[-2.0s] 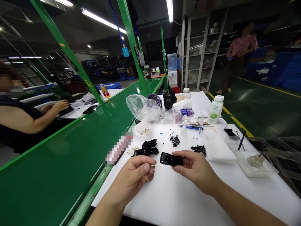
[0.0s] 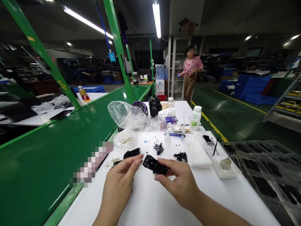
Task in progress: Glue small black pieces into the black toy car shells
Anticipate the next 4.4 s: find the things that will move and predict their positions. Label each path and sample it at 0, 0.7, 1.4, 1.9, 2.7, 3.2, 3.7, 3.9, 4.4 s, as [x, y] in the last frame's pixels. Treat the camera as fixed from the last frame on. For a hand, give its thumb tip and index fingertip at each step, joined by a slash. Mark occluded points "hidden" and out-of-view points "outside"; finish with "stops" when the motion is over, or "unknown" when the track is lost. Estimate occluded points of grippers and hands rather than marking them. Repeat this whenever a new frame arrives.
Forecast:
black toy car shell: [156, 166] [156, 170] [154, 173] [155, 175] [155, 175] [154, 176] [145, 194] [120, 179] [122, 183]
left hand: [141, 161]/[141, 158] [145, 162]/[145, 160] [145, 166]/[143, 164] [147, 166]/[145, 167] [146, 167]/[146, 169] [143, 170]/[144, 169] [137, 201]/[144, 185] [120, 185]/[120, 175] [118, 188]/[119, 181]
right hand: [155, 179]/[155, 161] [155, 185]/[155, 167] [155, 186]/[154, 169] [154, 190]/[154, 172] [156, 190]/[154, 171] [155, 188]/[152, 171] [155, 200]/[148, 177] [167, 170]/[163, 165] [168, 177]/[164, 173]

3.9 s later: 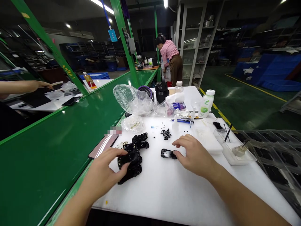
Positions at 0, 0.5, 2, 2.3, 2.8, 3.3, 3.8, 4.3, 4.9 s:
black toy car shell: [169, 154] [170, 155] [167, 159] [168, 154] [171, 146] [171, 148] [168, 152] [167, 153] [166, 154]
left hand: [129, 163]/[129, 155] [128, 166]/[128, 160] [134, 125]/[130, 125] [132, 127]/[132, 131] [151, 168]/[155, 170] [161, 168]/[158, 168] [128, 148]/[129, 151] [134, 127]/[132, 125] [133, 126]/[131, 125]
right hand: [175, 152]/[171, 148] [175, 159]/[171, 156] [173, 162]/[161, 155] [174, 158]/[162, 149] [176, 151]/[167, 142] [176, 152]/[166, 143] [174, 155]/[165, 148] [173, 157]/[163, 150] [173, 158]/[163, 153]

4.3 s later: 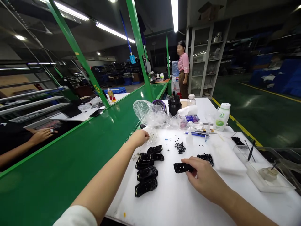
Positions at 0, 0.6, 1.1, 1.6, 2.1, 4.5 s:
tiny pale plastic piece: hidden hidden [151, 148] [153, 158] [150, 156] hidden
left hand: [150, 137]/[148, 136] [149, 136]/[147, 135] [153, 146]/[150, 148] [152, 159]/[149, 157] [146, 150]/[143, 151] unknown

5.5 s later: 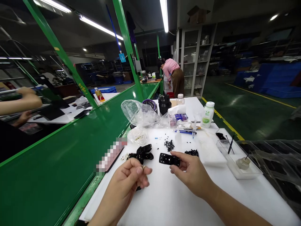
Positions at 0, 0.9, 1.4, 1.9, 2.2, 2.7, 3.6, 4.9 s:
black toy car shell: [170, 160] [165, 167] [165, 169] [165, 171] [164, 172] [164, 174] [166, 173] [136, 157]
tiny pale plastic piece: [143, 167] [150, 172] [150, 170] [153, 170] [153, 170] hidden hidden hidden
left hand: [144, 164]/[141, 170] [150, 173]/[148, 172] [148, 172]/[150, 172] [153, 174]/[154, 170] [153, 173]/[154, 170] [156, 171]/[151, 173] [156, 166]/[152, 167] [135, 160]/[136, 154]
right hand: [171, 167]/[169, 153] [169, 177]/[164, 160] [168, 179]/[163, 163] [167, 183]/[162, 166] [168, 184]/[161, 167] [169, 187]/[162, 171] [168, 185]/[162, 167] [169, 186]/[163, 178]

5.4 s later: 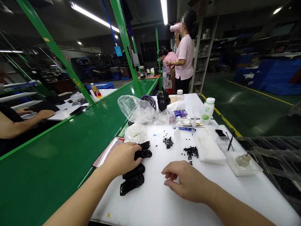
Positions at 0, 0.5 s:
black toy car shell: [136, 153] [128, 152]
left hand: [140, 157]/[142, 154] [125, 156]/[126, 150]

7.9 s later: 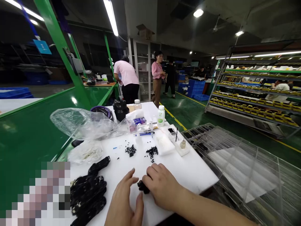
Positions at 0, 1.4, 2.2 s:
black toy car shell: [143, 186] [158, 190] [153, 191]
right hand: [151, 186]/[147, 184] [171, 183]/[167, 180] [151, 130]/[152, 127]

